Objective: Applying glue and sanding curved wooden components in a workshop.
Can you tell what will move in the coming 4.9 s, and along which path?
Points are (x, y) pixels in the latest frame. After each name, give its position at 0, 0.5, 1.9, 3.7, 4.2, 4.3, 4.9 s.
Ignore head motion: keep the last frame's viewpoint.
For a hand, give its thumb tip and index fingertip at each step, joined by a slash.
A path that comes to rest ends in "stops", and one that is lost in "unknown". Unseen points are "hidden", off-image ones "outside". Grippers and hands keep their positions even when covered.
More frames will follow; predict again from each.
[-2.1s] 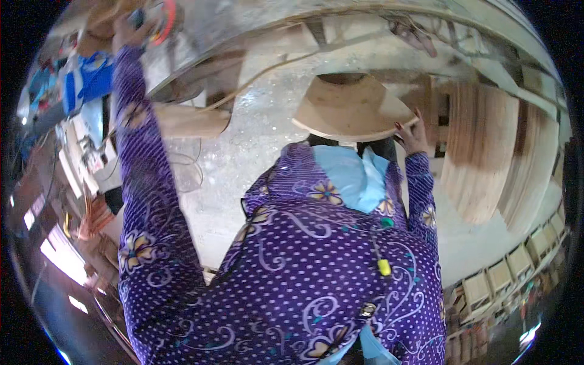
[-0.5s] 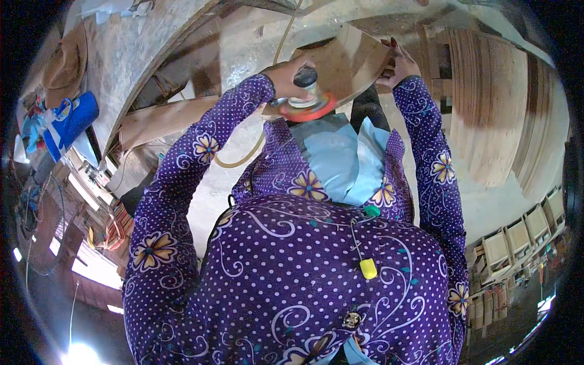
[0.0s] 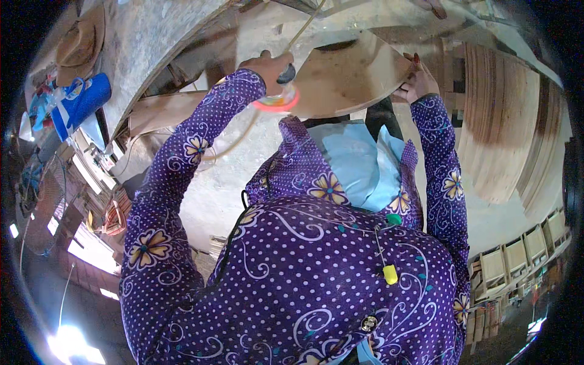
curved plywood panel: (345, 78) (354, 77) (346, 69) (363, 63) (351, 62) (350, 62) (358, 63)
air sander with orange pad: (278, 89) (316, 80) (300, 77) (80, 46) (93, 48) (96, 48) (114, 52)
left hand: (278, 93)/(285, 64) (324, 77)/(316, 58) (307, 80)/(313, 49) unknown
right hand: (414, 60)/(404, 55) (413, 74)/(404, 66) (385, 70)/(397, 67) (417, 57)/(425, 55) (408, 64)/(423, 55) (414, 58)/(425, 56) (409, 61)/(421, 55)

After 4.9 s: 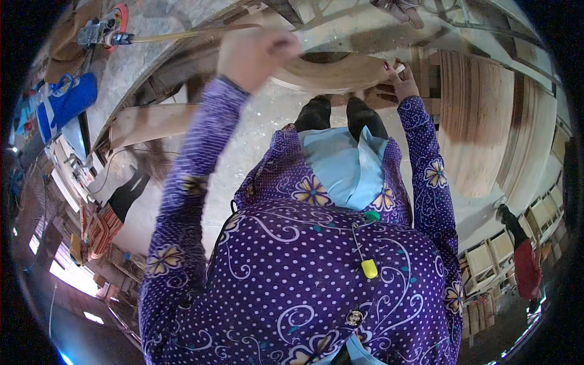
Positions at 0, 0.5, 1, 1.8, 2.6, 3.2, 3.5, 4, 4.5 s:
curved plywood panel: (336, 73) (322, 82) (316, 83) (299, 82) (302, 83) (303, 85) (305, 83) (308, 81) (316, 81)
left hand: (295, 50)/(288, 44) (310, 99)/(311, 95) (321, 99)/(322, 94) (339, 116)/(333, 87) (345, 116)/(335, 86) (345, 118)/(341, 87) (327, 121)/(327, 94) (334, 122)/(319, 93) (312, 120)/(304, 93)
right hand: (386, 68)/(396, 63) (373, 71)/(386, 70) (361, 70)/(375, 63) (351, 68)/(365, 58) (357, 68)/(366, 60) (359, 70)/(365, 61) (360, 71)/(366, 66) (372, 66)/(365, 72) (371, 67)/(374, 68)

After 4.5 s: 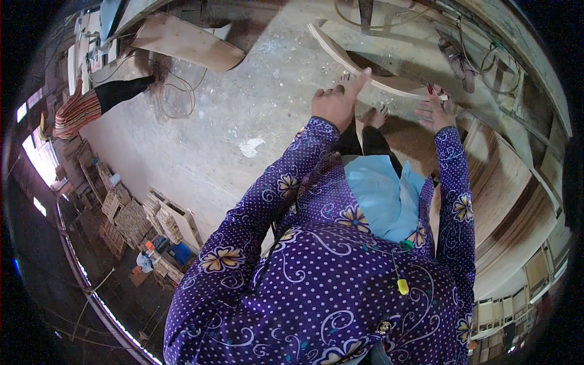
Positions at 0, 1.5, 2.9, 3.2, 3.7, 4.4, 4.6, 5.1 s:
curved plywood panel: (372, 75) (384, 77) (398, 89) (385, 81) (386, 79) (390, 81) stops
left hand: (357, 103)/(367, 72) (339, 93)/(352, 63) unknown
right hand: (431, 91)/(429, 95) (442, 98)/(437, 95) (450, 112)/(446, 108) (446, 104)/(451, 106) (449, 102)/(454, 107) (448, 105)/(447, 109) stops

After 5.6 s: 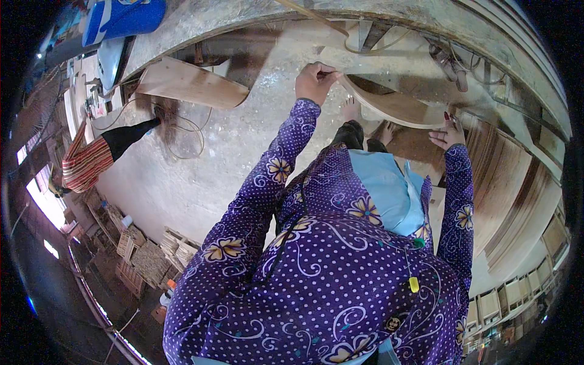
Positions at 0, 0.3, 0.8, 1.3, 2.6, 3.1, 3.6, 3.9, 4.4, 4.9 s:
curved plywood panel: (391, 106) (391, 106) (390, 106) (391, 105) (381, 101) (373, 99) stops
small white glue bottle: hidden hidden hidden hidden hidden (346, 136) (359, 119) (363, 117) (357, 117) (347, 115)
left hand: (336, 73)/(331, 73) (331, 72)/(329, 71) (326, 92)/(332, 69) (323, 96)/(332, 71) outside (349, 141)/(346, 133) (368, 124)/(355, 116) (371, 122)/(357, 111) (367, 122)/(351, 109) (356, 118)/(339, 112)
right hand: (446, 118)/(450, 118) (445, 117)/(446, 119) (444, 116)/(452, 115) (446, 112)/(450, 116) (443, 123)/(438, 114) (432, 108)/(435, 109) (429, 107)/(430, 111) stops

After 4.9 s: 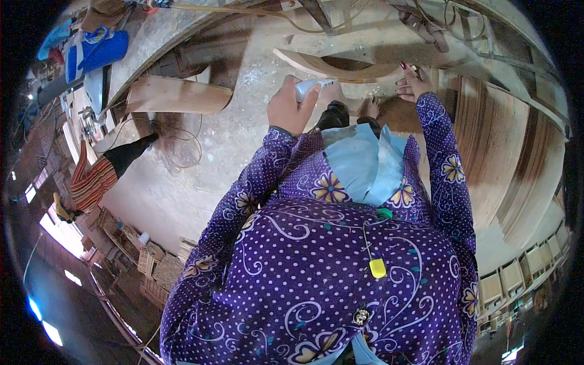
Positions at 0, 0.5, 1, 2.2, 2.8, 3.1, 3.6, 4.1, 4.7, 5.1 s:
curved plywood panel: (342, 71) (342, 72) (346, 72) (349, 75) (348, 74) (349, 74) (348, 73) (346, 76) (348, 72) (355, 76)
small white glue bottle: (308, 89) (297, 88) (286, 86) (260, 78) (247, 70) (247, 68) (247, 70) (241, 75) (252, 46) outside
left hand: (316, 89)/(300, 88) (307, 88)/(290, 89) (298, 85)/(281, 86) (274, 74)/(256, 79) (261, 65)/(243, 70) (261, 63)/(242, 68) (261, 66)/(242, 71) (240, 73)/(244, 76) (253, 61)/(255, 45) outside
right hand: (402, 67)/(405, 70) (401, 67)/(407, 71) (403, 69)/(405, 73) (407, 70)/(410, 73) (409, 70)/(410, 72) (409, 72)/(409, 74) (410, 70)/(410, 74) (418, 66)/(407, 73) (425, 69)/(409, 72) (411, 80)/(417, 78)

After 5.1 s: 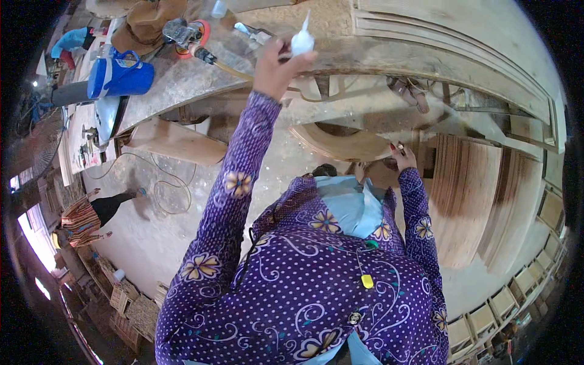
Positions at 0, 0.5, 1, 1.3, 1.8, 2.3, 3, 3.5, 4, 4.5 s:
curved plywood panel: (345, 145) (354, 146) (346, 147) (353, 153) (360, 152) (349, 176) (282, 182) (290, 175) (281, 168) (220, 175)
small white glue bottle: (302, 42) (247, 54) stops
left hand: (310, 58)/(296, 42) (296, 83)/(290, 69) (318, 157)/(299, 131) (347, 169)/(325, 143) (362, 178)/(359, 157) (330, 179)/(329, 173) (358, 204)/(357, 200) (322, 208)/(323, 201) (279, 207)/(275, 197) (215, 200)/(198, 188)
right hand: (392, 147)/(398, 145) (400, 151)/(404, 146) (388, 135)/(390, 124) (328, 130)/(336, 129) (387, 167)/(384, 146) (431, 199)/(430, 190) (309, 185)/(308, 177) (336, 181)/(331, 175) (322, 167)/(320, 158) (252, 168)/(248, 160)

